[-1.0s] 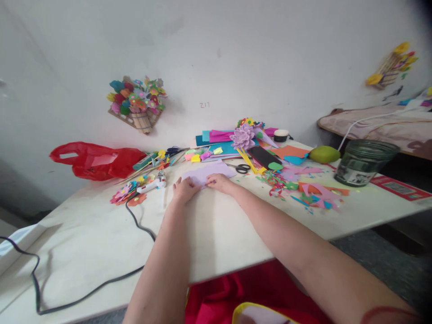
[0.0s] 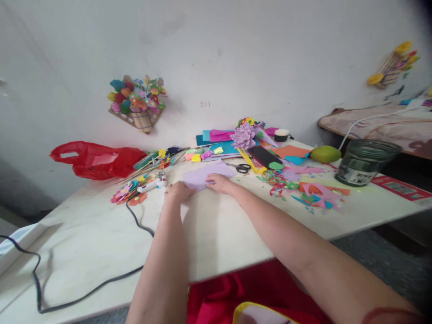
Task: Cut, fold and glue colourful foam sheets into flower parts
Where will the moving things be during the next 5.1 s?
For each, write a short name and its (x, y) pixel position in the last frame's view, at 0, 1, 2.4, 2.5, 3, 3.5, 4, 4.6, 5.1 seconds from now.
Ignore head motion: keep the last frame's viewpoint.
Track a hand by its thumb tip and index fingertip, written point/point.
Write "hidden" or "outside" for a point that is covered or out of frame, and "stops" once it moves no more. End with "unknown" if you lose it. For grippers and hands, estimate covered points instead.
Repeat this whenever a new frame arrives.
left hand: (195, 190)/(188, 191) (194, 188)/(187, 190) (195, 185)/(189, 179) (192, 184)/(186, 177) (196, 184)/(189, 179) (186, 187)/(182, 180) (186, 185)/(184, 180) (199, 181)/(191, 176) (186, 187)/(184, 180)

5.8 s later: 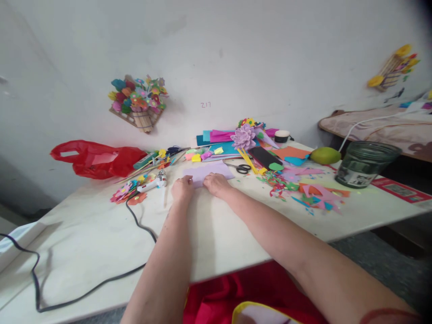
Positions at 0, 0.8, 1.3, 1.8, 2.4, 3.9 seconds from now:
left hand: (191, 181)/(191, 178) (202, 188)/(205, 179) (204, 185)/(204, 184) (203, 186)/(203, 181) (205, 185)/(203, 184) (201, 186)/(201, 186)

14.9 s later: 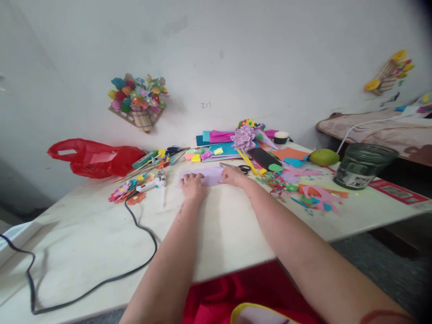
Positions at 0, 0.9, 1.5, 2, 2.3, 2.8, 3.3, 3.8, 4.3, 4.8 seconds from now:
left hand: (204, 182)/(205, 178) (215, 185)/(218, 187) (226, 187)/(219, 180) (228, 188)/(220, 180) (228, 188)/(221, 180) (229, 187)/(220, 180) (228, 186)/(220, 179) (221, 187)/(209, 184) (223, 187)/(219, 184) (221, 187)/(216, 185)
right hand: (219, 182)/(223, 181) (222, 180)/(225, 179) (221, 180)/(225, 179) (222, 180)/(227, 178) (223, 180)/(222, 166) (224, 178)/(224, 167) (220, 177)/(219, 170) stops

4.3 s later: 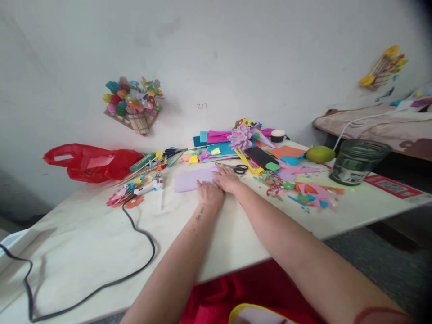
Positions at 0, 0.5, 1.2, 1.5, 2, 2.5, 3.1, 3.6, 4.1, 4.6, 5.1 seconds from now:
left hand: (221, 188)/(216, 185) (219, 188)/(214, 186) (213, 189)/(212, 191) (214, 188)/(215, 185) (208, 187)/(205, 185) (207, 187)/(205, 186) (203, 189)/(200, 188) (201, 189)/(198, 190) (198, 187)/(195, 189) (197, 188)/(195, 186) (196, 189)/(190, 187)
right hand: (214, 179)/(213, 172) (218, 179)/(215, 172) (226, 175)/(221, 167) (210, 181)/(208, 178) (213, 182)/(207, 178) (211, 185)/(208, 185) (210, 184)/(207, 184) (205, 187)/(207, 185) (203, 187)/(205, 186) (202, 186)/(202, 180) (197, 188)/(202, 178)

